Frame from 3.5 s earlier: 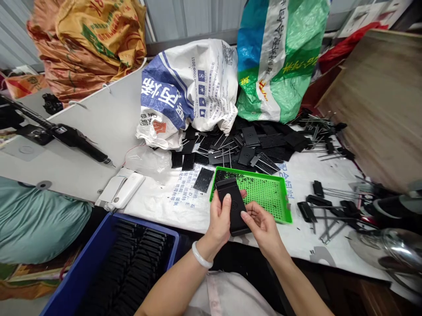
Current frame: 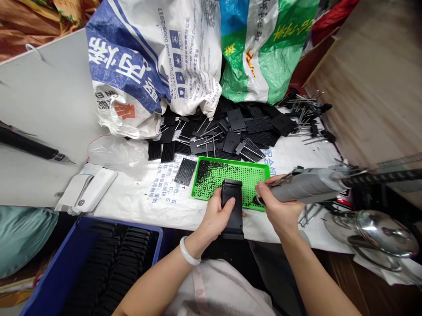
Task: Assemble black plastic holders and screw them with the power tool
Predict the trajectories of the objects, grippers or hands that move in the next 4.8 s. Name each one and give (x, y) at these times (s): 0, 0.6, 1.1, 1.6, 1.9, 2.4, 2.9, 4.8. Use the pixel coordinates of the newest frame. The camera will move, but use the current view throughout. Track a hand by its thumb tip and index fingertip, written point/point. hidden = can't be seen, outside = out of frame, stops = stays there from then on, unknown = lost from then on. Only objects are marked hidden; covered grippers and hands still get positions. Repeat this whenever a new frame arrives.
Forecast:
grey electric screwdriver: (307, 186) (313, 176) (309, 163) (305, 145) (302, 146) (300, 147) (280, 142) (298, 145)
right hand: (261, 178)/(272, 181) (254, 170)/(270, 176) (256, 167)/(268, 163) (269, 149)/(275, 151) (269, 148)/(279, 150) (246, 154)/(259, 155) (249, 146)/(256, 147) (241, 160)/(255, 156)

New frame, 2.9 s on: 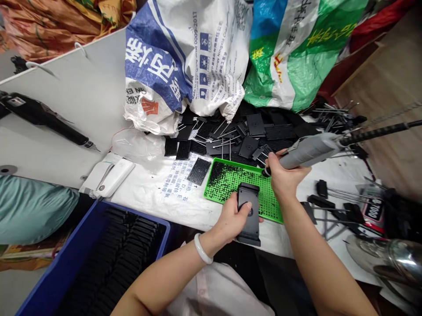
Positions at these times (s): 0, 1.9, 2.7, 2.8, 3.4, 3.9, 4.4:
black plastic holder: (249, 213) (249, 216) (237, 182) stops
grey electric screwdriver: (307, 152) (335, 156) (337, 150) (352, 161) (314, 184) (336, 150) (302, 153)
left hand: (255, 201)/(248, 198) (254, 202)/(249, 198) (226, 163)/(243, 168) (226, 165)/(243, 168) stops
right hand: (269, 153)/(277, 154) (264, 166)/(280, 164) (276, 153)/(289, 154) (273, 160)/(288, 160) (254, 174)/(269, 180) (269, 156)/(281, 157) (265, 154)/(272, 155)

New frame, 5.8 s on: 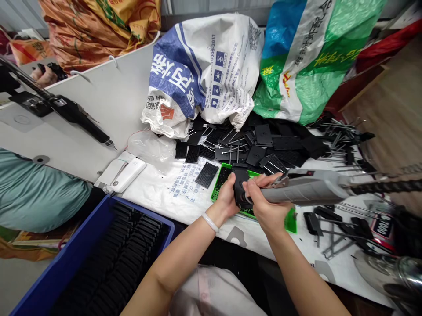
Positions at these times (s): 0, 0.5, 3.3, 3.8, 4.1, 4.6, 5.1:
black plastic holder: (245, 188) (245, 188) (166, 238) hidden hidden hidden hidden
grey electric screwdriver: (303, 189) (317, 183) hidden hidden hidden hidden hidden
black ribbed holder base plate: (193, 154) (193, 154) (193, 154) (193, 154) (184, 145) (192, 162) (219, 178)
black clamp jaw with metal rods: hidden hidden hidden hidden hidden (241, 139) (239, 174)
right hand: (247, 181)/(260, 186) (261, 177)/(275, 176) unknown

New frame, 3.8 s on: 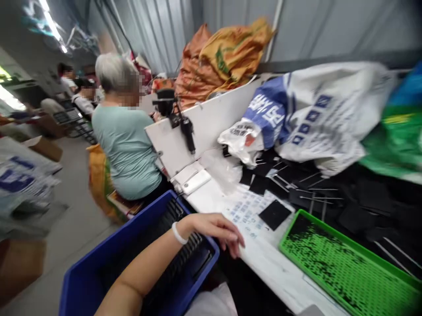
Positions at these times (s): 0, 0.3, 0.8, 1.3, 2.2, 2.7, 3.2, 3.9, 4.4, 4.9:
black ribbed holder base plate: (259, 184) (253, 172) (260, 193) (308, 229) (343, 293) (356, 311) outside (356, 314) (354, 310) (307, 231)
black clamp jaw with metal rods: hidden hidden (336, 189) (350, 238) (368, 265) (387, 283) (399, 299) (382, 287) (378, 285) (339, 268)
left hand: (237, 239)/(240, 243) (273, 188)/(267, 177) (263, 204)/(265, 189) (333, 230)/(322, 219) (357, 270)/(355, 269) (378, 282)/(374, 288) (394, 307)/(386, 301) (384, 300)/(367, 288) (375, 294)/(363, 283) (316, 222)/(317, 222)

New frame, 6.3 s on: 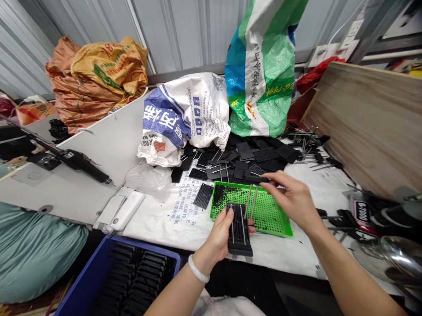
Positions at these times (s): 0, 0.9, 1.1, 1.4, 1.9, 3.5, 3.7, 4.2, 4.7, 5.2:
black ribbed holder base plate: (239, 226) (241, 240) (242, 239) (241, 238) (241, 241) (221, 215) hidden hidden hidden hidden
black clamp jaw with metal rods: (241, 251) (240, 269) (241, 268) (241, 264) (243, 267) (227, 235) hidden hidden hidden hidden
black clamp jaw with metal rods: (256, 180) (240, 209) (241, 209) (241, 209) (239, 211) (213, 192) (214, 192) (217, 193) stops
black holder cover plate: hidden hidden hidden hidden hidden (238, 198) (230, 208) (228, 214) stops
left hand: (234, 207)/(238, 210) (242, 218)/(244, 218) (244, 220)/(244, 217) (245, 219)/(244, 214) (241, 220)/(241, 214) (219, 202)/(217, 195) unknown
right hand: (262, 183)/(259, 179) (243, 211)/(233, 206) (244, 211)/(234, 207) (244, 210)/(235, 207) (238, 217)/(237, 210) (238, 206)/(239, 190) (227, 215)/(230, 199) (225, 222)/(230, 201) stops

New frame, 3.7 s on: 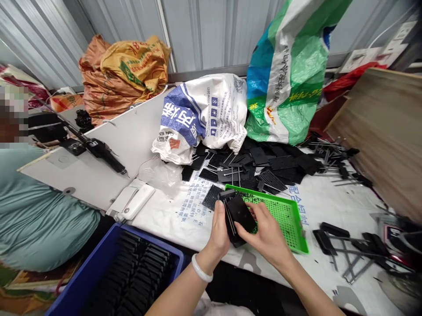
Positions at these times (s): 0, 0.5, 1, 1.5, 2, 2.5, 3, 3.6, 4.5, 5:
grey electric screwdriver: (405, 230) (405, 230) (405, 230) (405, 230) (405, 230) (405, 230) (358, 202) (330, 186) (340, 187) (322, 199)
black clamp jaw with metal rods: hidden hidden hidden hidden (247, 251) (260, 264) (261, 269) stops
black clamp jaw with metal rods: (226, 195) (229, 196) (230, 197) (229, 199) (231, 200) (252, 213) (250, 213) (256, 213) stops
black holder cover plate: (241, 213) (239, 220) (239, 221) (237, 222) (240, 226) (256, 240) (256, 241) (260, 240) stops
right hand: (238, 221)/(243, 204) (236, 227)/(242, 206) (235, 228)/(243, 207) (235, 230)/(241, 208) (244, 227)/(248, 231) (258, 222)/(259, 231) unknown

